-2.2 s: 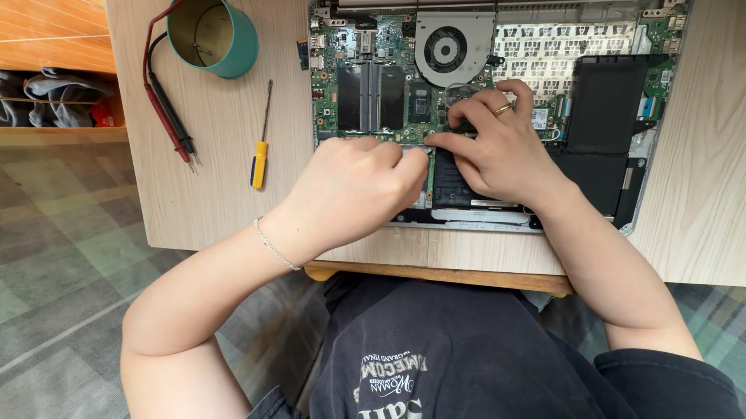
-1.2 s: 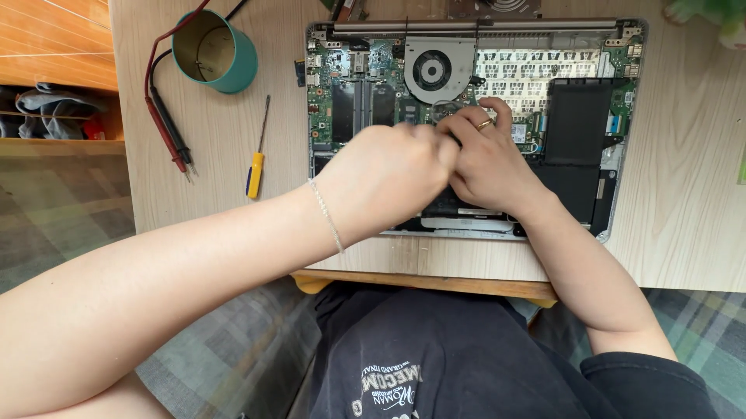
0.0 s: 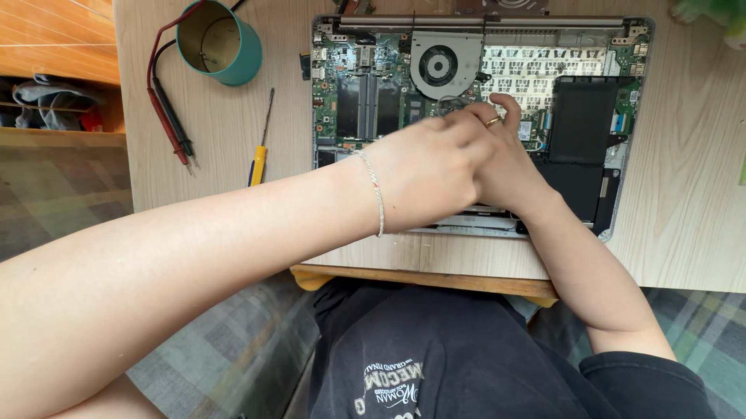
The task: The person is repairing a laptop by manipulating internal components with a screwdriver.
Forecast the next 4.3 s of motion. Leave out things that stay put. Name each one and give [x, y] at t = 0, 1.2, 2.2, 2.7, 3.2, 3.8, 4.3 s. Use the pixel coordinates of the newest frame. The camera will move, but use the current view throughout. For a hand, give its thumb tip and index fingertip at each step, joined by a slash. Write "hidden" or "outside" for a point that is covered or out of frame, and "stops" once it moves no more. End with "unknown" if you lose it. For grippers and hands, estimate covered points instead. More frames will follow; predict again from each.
left hand: [440, 200]/[437, 192] [445, 191]/[447, 181] [447, 177]/[440, 159] [441, 172]/[437, 159] [447, 181]/[440, 184] [382, 199]/[379, 185] [323, 146]/[331, 138]
right hand: [443, 167]/[444, 140] [446, 160]/[443, 138] [437, 166]/[436, 148] [443, 162]/[446, 152] [443, 159]/[450, 148] [450, 163]/[444, 157] [439, 170]/[431, 164]

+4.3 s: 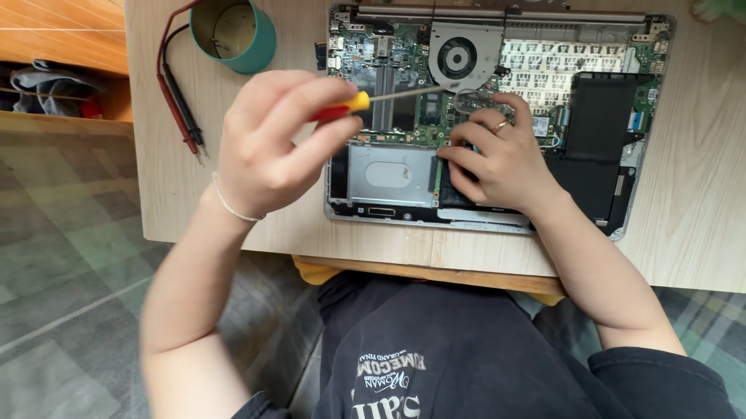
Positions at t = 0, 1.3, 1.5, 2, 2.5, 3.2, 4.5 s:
red and yellow screwdriver: [371, 100] [367, 50] [367, 51] [372, 54] [390, 137] [401, 144] hidden
left hand: [345, 132]/[354, 123] [347, 79]/[353, 74] [348, 80]/[354, 75] [352, 75]/[356, 70] [391, 144]/[384, 125] [402, 156]/[381, 150] [475, 170]/[484, 152]
right hand: [453, 162]/[446, 156] [441, 150]/[447, 143] [441, 149]/[447, 141] [450, 175]/[445, 160] [425, 194]/[440, 161] [421, 176]/[443, 157] [424, 173]/[466, 137]

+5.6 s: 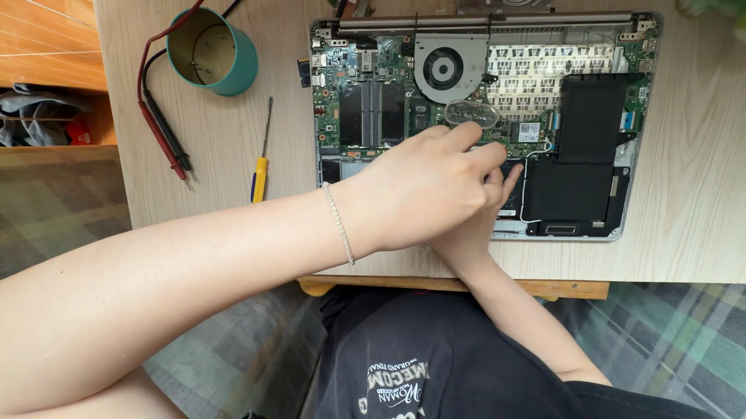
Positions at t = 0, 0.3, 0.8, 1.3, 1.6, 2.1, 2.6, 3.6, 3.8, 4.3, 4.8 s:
red and yellow screwdriver: hidden hidden hidden hidden hidden [255, 174] [319, 210] [298, 186] [304, 155] [301, 69] [269, 47]
clear oval plastic tray: [471, 114] [471, 114] [471, 114] [471, 114] [471, 114] [471, 114] [471, 114] [471, 114] [471, 114] [454, 115] [384, 104]
left hand: [469, 197]/[489, 179] [457, 160]/[460, 106] [440, 163]/[456, 123] [416, 214]/[405, 203] [369, 227]/[361, 217] [258, 193]/[266, 178] [332, 220]/[336, 210] [319, 198]/[323, 193] [324, 167]/[328, 156] [319, 80]/[317, 71] [290, 62]/[293, 60]
right hand: [412, 190]/[443, 148] [415, 196]/[456, 149] [412, 195]/[453, 155] [421, 192]/[447, 160] [419, 189]/[439, 168] [448, 213]/[475, 177] [599, 199]/[645, 180] [588, 172]/[640, 137] [486, 150]/[503, 100] [457, 136]/[461, 105] [380, 131]/[405, 114]

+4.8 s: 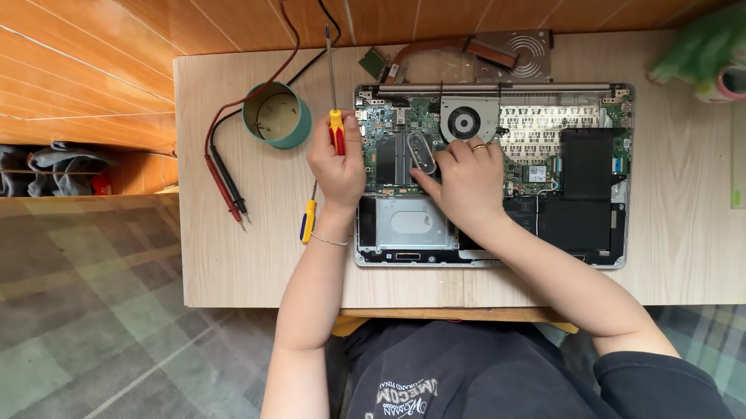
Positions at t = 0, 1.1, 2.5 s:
red and yellow screwdriver: [335, 108] [348, 113] [357, 120]
silver laptop cooling fan: [469, 121] [529, 119] [530, 132]
left hand: [352, 120]/[351, 118] [362, 122]/[359, 121] [372, 127]/[369, 126]
right hand: [417, 175]/[439, 161] [546, 102]/[537, 72] [548, 108]/[554, 83]

